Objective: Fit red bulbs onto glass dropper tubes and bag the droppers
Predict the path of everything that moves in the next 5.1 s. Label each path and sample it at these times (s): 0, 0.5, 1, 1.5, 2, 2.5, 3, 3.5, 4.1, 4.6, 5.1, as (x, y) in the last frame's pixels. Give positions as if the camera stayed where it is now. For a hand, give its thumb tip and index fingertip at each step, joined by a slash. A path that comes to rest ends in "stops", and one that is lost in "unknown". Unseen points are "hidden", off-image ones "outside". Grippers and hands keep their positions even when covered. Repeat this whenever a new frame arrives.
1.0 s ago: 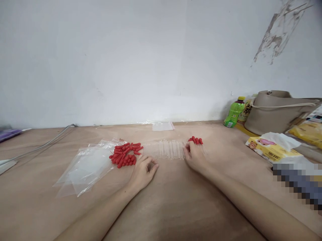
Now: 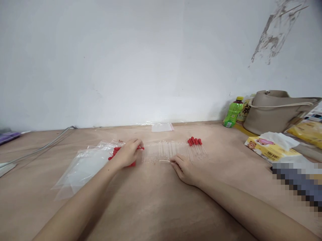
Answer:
red rubber bulb: hidden (155, 164) (158, 168) (160, 172) (157, 166) (156, 169) (157, 172) (157, 173) (187, 135) (192, 139) hidden
glass dropper tube: (167, 161) (167, 161) (166, 167) (166, 170) (167, 164) (167, 167) (167, 171) (165, 172) (195, 140) hidden hidden
left hand: (142, 149)/(144, 150) (159, 166)/(159, 165) (160, 168)/(163, 169) (161, 171)/(164, 176) (160, 169)/(163, 162) (159, 171)/(161, 160) (160, 175)/(162, 161) (160, 175)/(162, 161) (159, 174)/(159, 178) (159, 174)/(160, 170) (158, 175)/(160, 171)
right hand: (174, 164)/(169, 164) (173, 164)/(168, 162) (172, 168)/(167, 169) (173, 168)/(167, 169) (173, 166)/(168, 166) (173, 169)/(169, 170) (170, 170)/(170, 175) (168, 170)/(170, 178) (195, 140)/(195, 145) (195, 143)/(196, 143) (192, 147)/(193, 149)

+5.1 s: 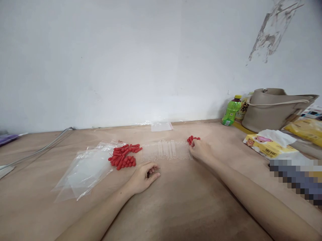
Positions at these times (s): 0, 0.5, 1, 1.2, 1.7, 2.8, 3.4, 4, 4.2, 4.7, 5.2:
red rubber bulb: hidden hidden hidden hidden (158, 169) (159, 166) (158, 167) (158, 172) (157, 173) (157, 174) (172, 146)
glass dropper tube: hidden hidden (177, 150) (175, 150) (174, 156) (168, 167) (169, 165) (168, 171) (167, 171) (165, 173) (181, 149)
left hand: (159, 174)/(160, 170) (157, 170)/(159, 169) (135, 154)/(127, 156) (133, 152)/(127, 156) (157, 169)/(156, 170) (160, 168)/(163, 170) (162, 170)/(164, 166) (163, 174)/(164, 171) (162, 175)/(164, 172) (162, 176)/(164, 174) (158, 170)/(158, 163)
right hand: (192, 146)/(192, 148) (190, 148)/(192, 150) (178, 154)/(177, 154) (178, 156)/(174, 150) (180, 159)/(177, 159) (173, 168)/(167, 167) (174, 167)/(170, 164) (174, 170)/(171, 172) (171, 171)/(169, 173) (169, 172)/(170, 178) (182, 150)/(181, 152)

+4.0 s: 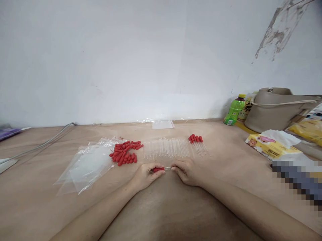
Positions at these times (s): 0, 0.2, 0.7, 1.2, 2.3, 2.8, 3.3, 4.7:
red rubber bulb: (158, 169) (158, 170) (157, 171) (173, 144) (191, 140) stops
glass dropper tube: (169, 168) (167, 169) (166, 170) (182, 147) hidden hidden hidden hidden
glass dropper tube: hidden hidden hidden hidden hidden hidden (185, 144) (167, 161)
left hand: (163, 172)/(164, 169) (163, 172)/(164, 169) (163, 173)/(164, 171) (159, 168)/(159, 160) (147, 158)/(144, 156) (137, 159)/(133, 157) (135, 159)/(135, 159) (159, 163)/(162, 161)
right hand: (174, 168)/(171, 170) (172, 168)/(169, 171) (170, 169)/(170, 175) (183, 148)/(182, 151) (191, 146)/(194, 150) (192, 148)/(194, 154) (187, 147)/(188, 149) (175, 164)/(170, 163)

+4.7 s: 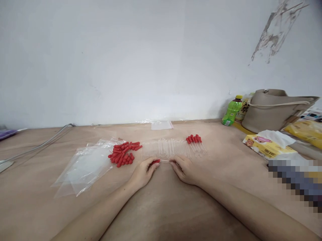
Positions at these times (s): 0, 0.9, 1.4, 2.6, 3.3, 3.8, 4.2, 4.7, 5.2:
red rubber bulb: (156, 161) (159, 169) (156, 164) (156, 171) (194, 133) (197, 138) hidden hidden hidden
glass dropper tube: (166, 161) (167, 167) (167, 162) (166, 169) (200, 138) hidden hidden hidden hidden
left hand: (158, 163)/(161, 162) (161, 170)/(164, 172) (160, 168)/(162, 161) (160, 173)/(163, 159) (159, 169)/(163, 161) (159, 169)/(163, 164) (158, 167)/(161, 164) (137, 148)/(139, 148) (141, 144)/(141, 144)
right hand: (174, 164)/(170, 164) (173, 166)/(169, 169) (172, 163)/(170, 163) (168, 168)/(170, 173) (197, 139)/(200, 145) (195, 143)/(198, 146) (190, 148)/(191, 152) (185, 145)/(186, 148) (175, 158)/(173, 157)

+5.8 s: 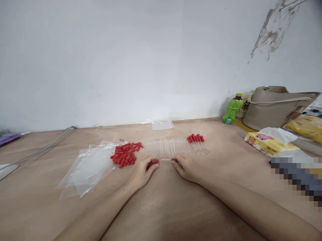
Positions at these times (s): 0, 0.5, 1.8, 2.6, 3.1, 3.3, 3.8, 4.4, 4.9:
red rubber bulb: (154, 162) (155, 164) (155, 169) (158, 169) (157, 170) (157, 171) (176, 138) (187, 139) (186, 139)
glass dropper tube: (167, 160) (165, 164) (166, 168) (167, 168) (167, 169) (166, 170) (184, 144) hidden hidden
left hand: (157, 164)/(159, 160) (158, 166)/(160, 165) (160, 172)/(161, 164) (161, 173)/(163, 170) (162, 173)/(163, 172) (162, 173)/(163, 173) (160, 170)/(160, 160) (161, 170)/(162, 165) (161, 170)/(162, 166)
right hand: (173, 162)/(171, 162) (171, 165)/(168, 167) (172, 168)/(170, 171) (172, 169)/(171, 169) (170, 169)/(171, 172) (171, 169)/(172, 173) (185, 146)/(187, 151) (188, 143)/(193, 148) (189, 146)/(189, 148)

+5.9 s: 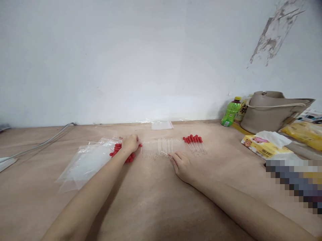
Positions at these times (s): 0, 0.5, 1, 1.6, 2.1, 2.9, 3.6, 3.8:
red rubber bulb: hidden (154, 165) (157, 162) (157, 163) (158, 168) (158, 168) (158, 167) (176, 141)
glass dropper tube: (168, 155) (170, 157) (166, 163) (166, 163) (167, 166) (168, 167) (167, 166) (183, 146)
left hand: (139, 141)/(138, 142) (155, 167)/(157, 167) (158, 164)/(161, 165) (159, 165)/(161, 165) (161, 170)/(163, 171) (161, 171)/(162, 158) (160, 170)/(162, 162) (157, 170)/(160, 163)
right hand: (172, 159)/(168, 157) (175, 159)/(172, 160) (172, 164)/(168, 164) (171, 166)/(169, 166) (171, 166)/(168, 168) (172, 167)/(170, 169) (170, 166)/(171, 169) (184, 147)/(186, 152)

